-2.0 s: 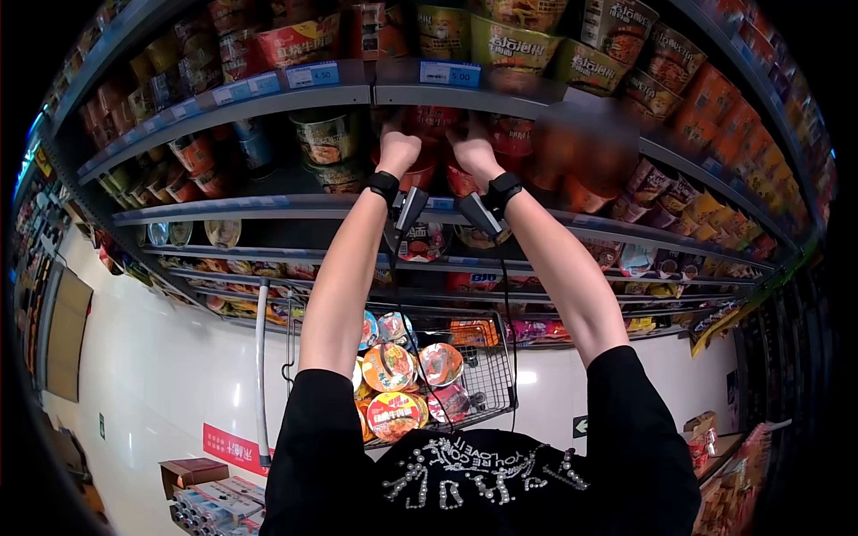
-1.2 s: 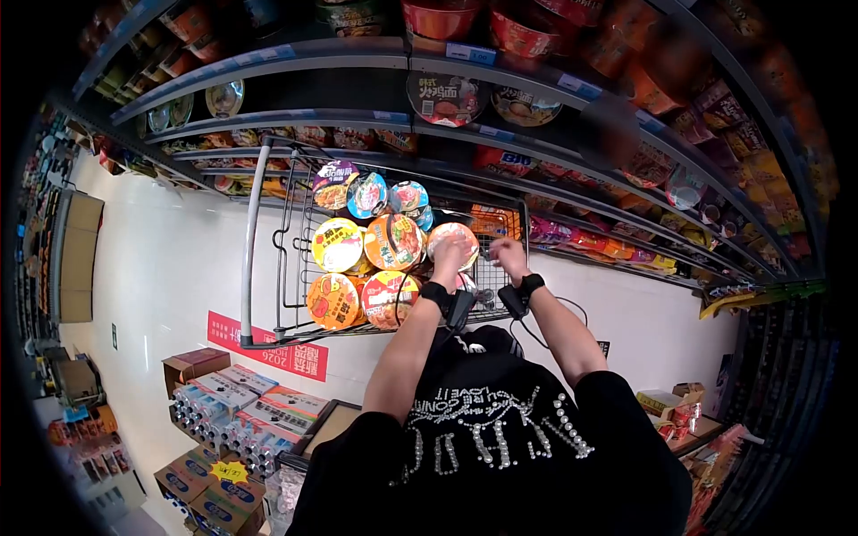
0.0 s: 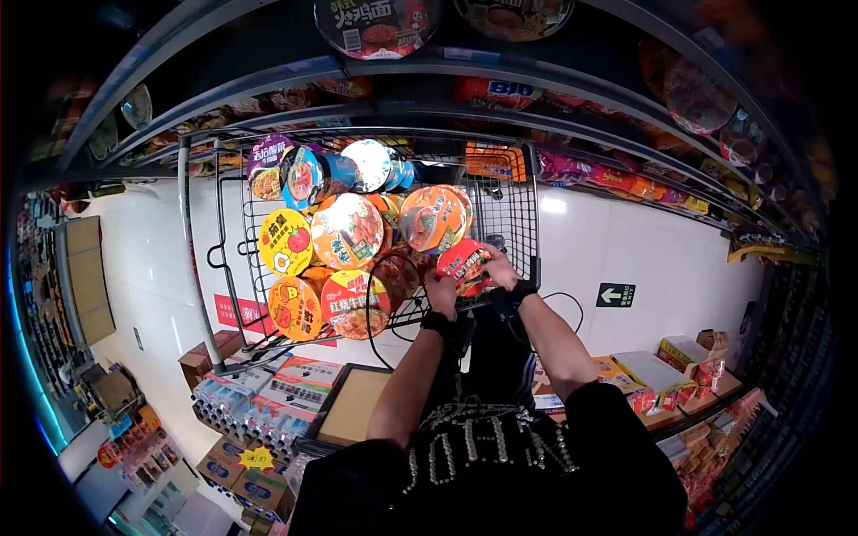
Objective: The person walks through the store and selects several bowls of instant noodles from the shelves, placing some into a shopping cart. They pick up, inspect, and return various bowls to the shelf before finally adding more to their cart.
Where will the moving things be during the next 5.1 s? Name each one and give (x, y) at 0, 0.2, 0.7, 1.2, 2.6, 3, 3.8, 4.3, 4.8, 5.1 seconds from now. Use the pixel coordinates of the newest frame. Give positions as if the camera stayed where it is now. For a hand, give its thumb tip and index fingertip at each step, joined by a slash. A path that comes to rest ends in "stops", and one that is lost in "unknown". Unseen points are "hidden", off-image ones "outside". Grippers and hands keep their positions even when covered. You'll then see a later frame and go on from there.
red instant noodle bowl: (464, 264) (485, 269) (614, 331) (666, 393) (640, 369) (630, 376) (620, 322) hidden hidden hidden
left hand: (446, 270)/(438, 264) (459, 279)/(453, 266) (554, 296)/(550, 257) (617, 305)/(604, 281) (596, 301)/(610, 288) (587, 312)/(604, 295) (471, 193)/(516, 144) unknown
right hand: (484, 264)/(475, 241) (508, 263)/(497, 241) (611, 296)/(602, 256) (671, 292)/(653, 280) (663, 291)/(641, 273) (661, 297)/(643, 280) (665, 314)/(659, 164) unknown

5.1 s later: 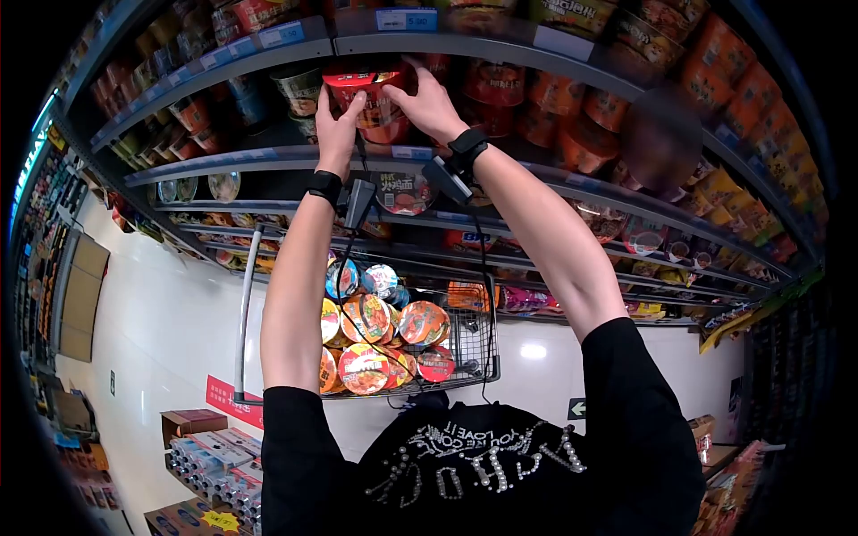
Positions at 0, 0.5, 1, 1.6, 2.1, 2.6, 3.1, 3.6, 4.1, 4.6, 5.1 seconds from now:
red instant noodle bowl: (436, 363) (436, 363) (436, 363) (436, 363) (436, 363) (436, 363) (448, 359) (461, 354) (503, 337) (540, 355) (547, 358)
left hand: (364, 91)/(337, 75) (359, 85)/(328, 75) (371, 80)/(336, 72) (368, 86)/(346, 77) (439, 287)/(442, 278) (444, 359)/(436, 355) (432, 371)/(421, 369) (451, 367)/(444, 356) (486, 354)/(487, 331) (523, 340)/(521, 331) (520, 330)/(537, 329)
right hand: (390, 87)/(410, 56) (386, 83)/(402, 57) (402, 72)/(414, 47) (414, 77)/(420, 65) (450, 238)/(443, 237) (470, 360)/(465, 356) (444, 352)/(444, 347) (477, 347)/(466, 335) (526, 346)/(519, 318) (562, 340)/(558, 324) (577, 340)/(567, 318)

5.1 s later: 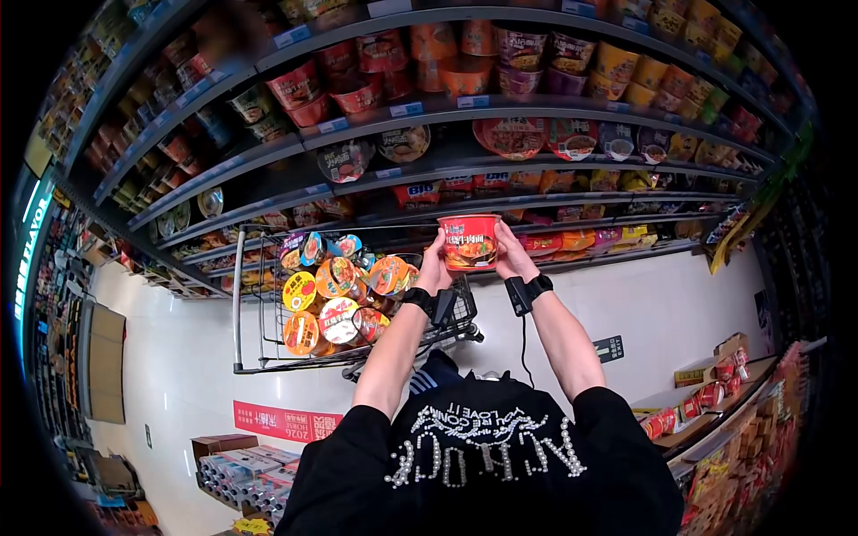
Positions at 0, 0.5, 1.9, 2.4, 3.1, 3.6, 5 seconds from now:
red instant noodle bowl: (469, 241) (486, 242) (429, 204) (342, 80) (342, 69) stops
left hand: (439, 225)/(461, 226) (454, 223)/(477, 224) (406, 194)/(407, 189) (338, 79)/(320, 70) (338, 73)/(312, 62) (339, 72)/(311, 64) (340, 70)/(318, 69)
right hand: (500, 222)/(492, 213) (519, 221)/(509, 210) (459, 175)/(446, 177) (345, 79)/(370, 51) (340, 71)/(360, 68) (345, 71)/(366, 70) (345, 68)/(366, 60)

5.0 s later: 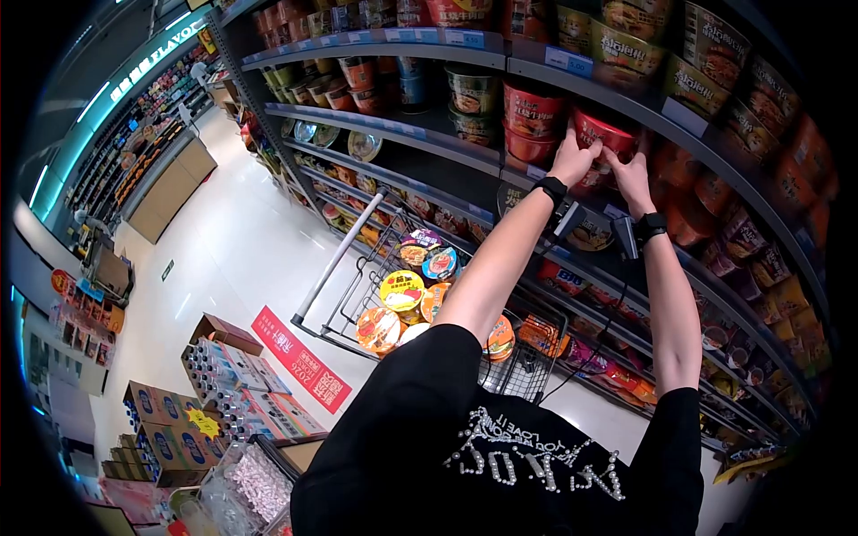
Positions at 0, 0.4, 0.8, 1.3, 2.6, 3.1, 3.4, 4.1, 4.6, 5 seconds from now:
orange instant noodle bowl: (499, 334) (499, 334) (499, 334) (499, 334) (499, 334) (493, 325) (501, 337) (490, 384) (482, 381) (478, 383)
left hand: (598, 141)/(571, 114) (573, 210)/(559, 197) (576, 344)/(571, 331) (459, 385)/(463, 375) (468, 376)/(472, 368) (477, 358)/(465, 341) (481, 360)/(477, 351) (489, 372)/(484, 358) (473, 361)/(486, 365) (474, 359)/(483, 350)
right hand: (606, 144)/(625, 146) (615, 199)/(631, 185) (603, 304)/(599, 296) (548, 405)/(546, 399) (505, 385)/(506, 378) (509, 340)/(509, 321) (523, 352)/(518, 333) (530, 381)/(529, 367) (531, 373)/(509, 359) (525, 373)/(519, 366)

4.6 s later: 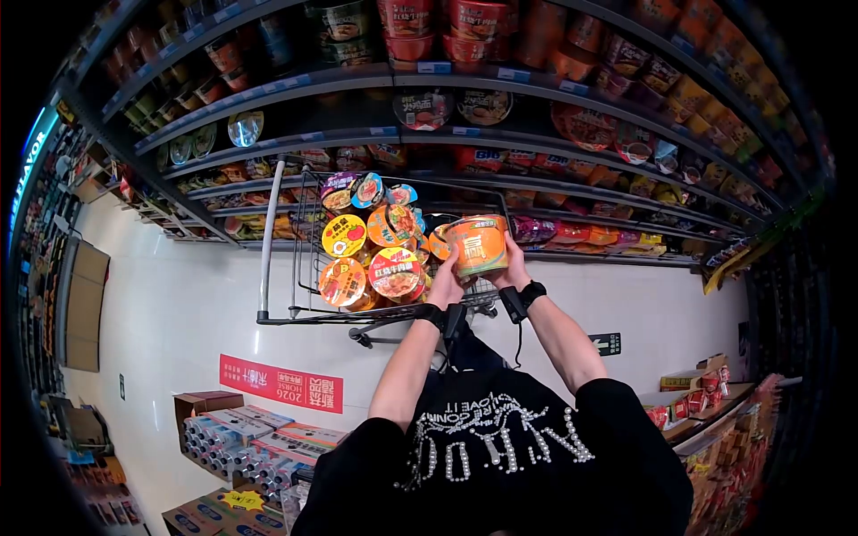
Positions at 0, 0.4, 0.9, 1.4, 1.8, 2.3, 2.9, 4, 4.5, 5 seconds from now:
orange instant noodle bowl: (477, 245) (474, 251) (483, 244) (475, 254) (477, 253) (536, 148) (587, 45) hidden hidden hidden
black and yellow noodle bowl: hidden hidden hidden hidden hidden hidden hidden hidden (447, 233) (471, 212)
left hand: (454, 242)/(466, 244) (454, 241)/(454, 234) (454, 236)/(470, 239) (441, 231)/(461, 230) (446, 229)/(462, 228) (539, 132)/(522, 115) (580, 36)/(560, 25) (468, 251)/(470, 246) (435, 218)/(431, 218) (442, 219)/(444, 223)
right hand: (509, 228)/(482, 229) (504, 232)/(494, 232) (510, 226)/(495, 223) (504, 237)/(502, 219) (504, 239)/(505, 222) (556, 145)/(571, 131) (598, 47)/(615, 29) (503, 250)/(497, 248) (456, 217)/(456, 226) (488, 208)/(485, 212)

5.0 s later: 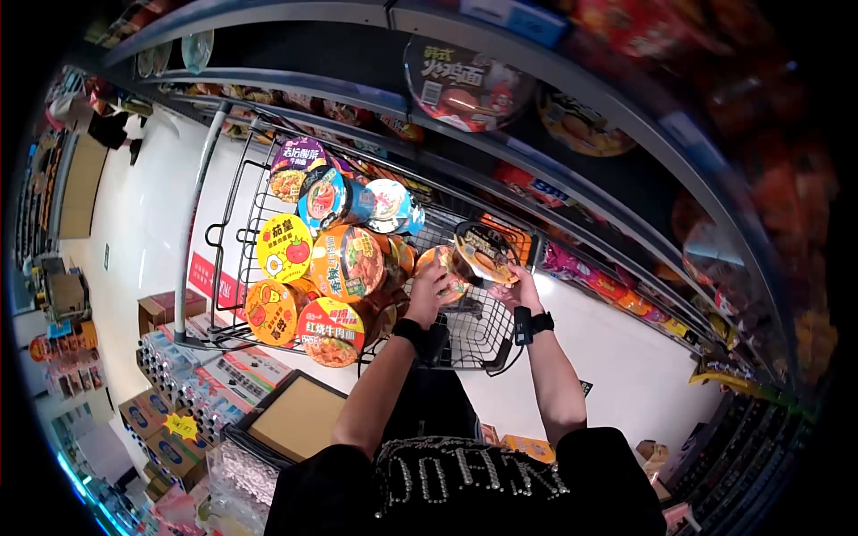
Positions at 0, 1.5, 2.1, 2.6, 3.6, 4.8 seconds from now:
black and yellow noodle bowl: (485, 253) (593, 477) (589, 473) (567, 388) (588, 153) (587, 141)
left hand: (435, 262)/(439, 258) (605, 444)/(611, 449) (600, 443)/(607, 447) (556, 352)/(566, 349) (540, 138)/(535, 145) (441, 309)/(433, 289)
right hand: (511, 262)/(506, 260) (612, 495)/(614, 485) (610, 490)/(612, 478) (598, 413)/(598, 396) (628, 169)/(630, 157) (473, 294)/(467, 265)

